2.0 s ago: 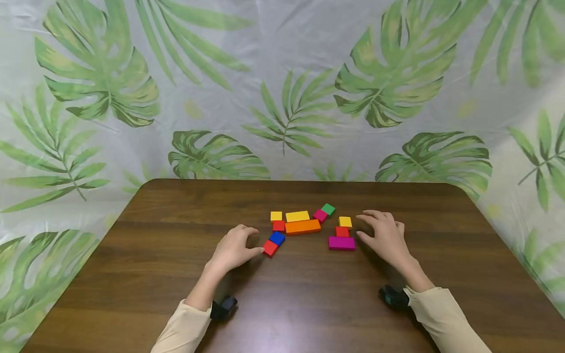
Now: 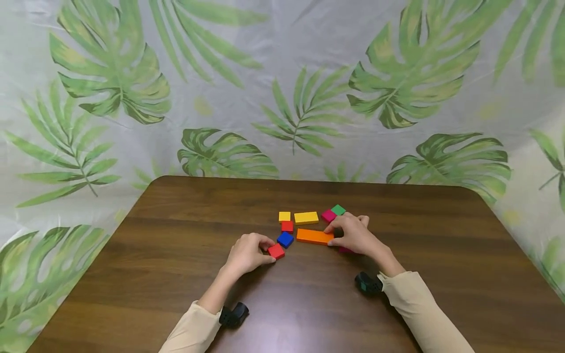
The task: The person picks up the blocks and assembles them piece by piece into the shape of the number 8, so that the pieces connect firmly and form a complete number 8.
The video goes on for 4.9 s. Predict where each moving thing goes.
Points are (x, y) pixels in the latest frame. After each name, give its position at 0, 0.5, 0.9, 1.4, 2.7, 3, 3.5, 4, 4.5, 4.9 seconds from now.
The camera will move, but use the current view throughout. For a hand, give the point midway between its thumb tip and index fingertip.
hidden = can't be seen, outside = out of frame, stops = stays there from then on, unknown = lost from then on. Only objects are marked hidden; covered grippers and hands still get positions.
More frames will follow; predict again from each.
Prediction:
long orange block: (315, 236) (314, 250) (314, 261) (314, 271) (314, 281) stops
red square block: (276, 251) (277, 254) (280, 253) (285, 256) (292, 263) stops
left hand: (279, 253) (279, 254) (282, 253) (287, 257) (294, 263) (291, 262) (282, 241) (290, 233) (293, 237) (295, 241)
right hand: (328, 239) (328, 251) (328, 261) (328, 273) (330, 281) stops

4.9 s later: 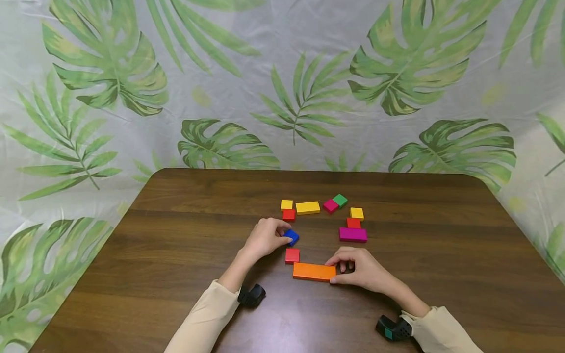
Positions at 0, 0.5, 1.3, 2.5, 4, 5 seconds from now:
left hand: (296, 233) (296, 237) (297, 238) (296, 238) (303, 267) (304, 268)
right hand: (331, 273) (330, 273) (331, 272) (330, 272) (332, 272) (361, 235)

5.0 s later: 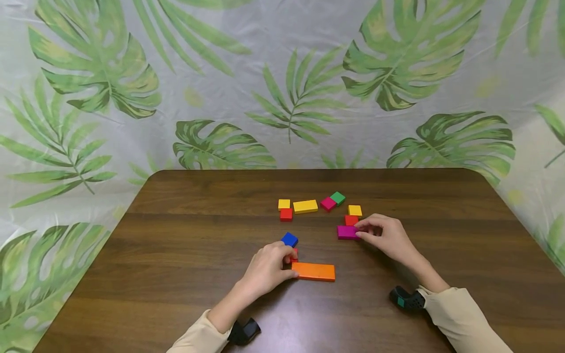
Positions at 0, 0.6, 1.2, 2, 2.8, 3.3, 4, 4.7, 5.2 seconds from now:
purple rectangular block: (350, 232) (346, 236) (328, 235) (310, 230) stops
right hand: (359, 233) (358, 235) (339, 234) (320, 230) (318, 231) (318, 231) (357, 213) (354, 221) (352, 223)

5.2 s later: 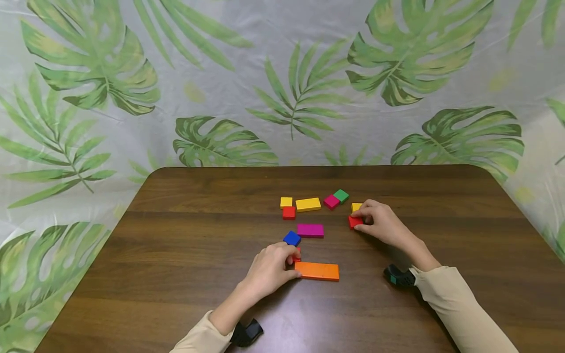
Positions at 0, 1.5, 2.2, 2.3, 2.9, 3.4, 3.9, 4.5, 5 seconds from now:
red square block: (356, 222) (340, 249) (337, 254) stops
yellow square block: (358, 208) (358, 208) (358, 208) (358, 208) (358, 208) (358, 208) (359, 208) (358, 213) (343, 231)
right hand: (356, 222) (342, 248) (339, 254) (339, 255) (340, 256) (340, 257) (364, 217) (363, 211) (348, 229)

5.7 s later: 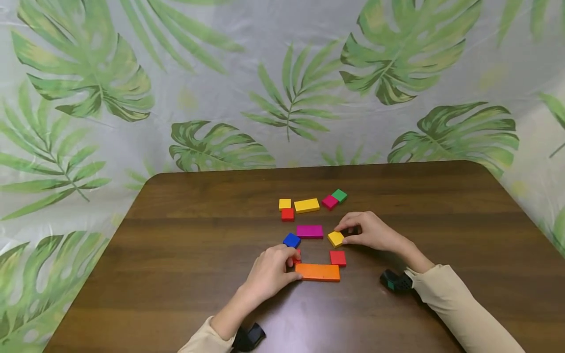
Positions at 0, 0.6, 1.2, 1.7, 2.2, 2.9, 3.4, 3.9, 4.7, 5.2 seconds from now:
right hand: (341, 237) (335, 240) (333, 240) (336, 238) (346, 255) (340, 239) (336, 238) (337, 241) (337, 241) (340, 237)

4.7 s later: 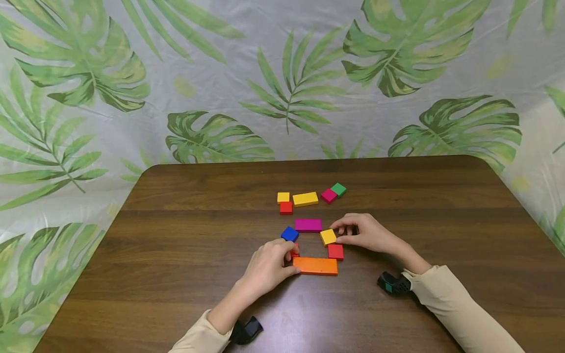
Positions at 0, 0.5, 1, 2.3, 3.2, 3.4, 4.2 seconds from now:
left hand: (303, 262) (300, 260) (281, 243) (287, 239) (287, 233) (292, 228) (289, 223)
right hand: (336, 235) (339, 232) (340, 248) (337, 254) stops

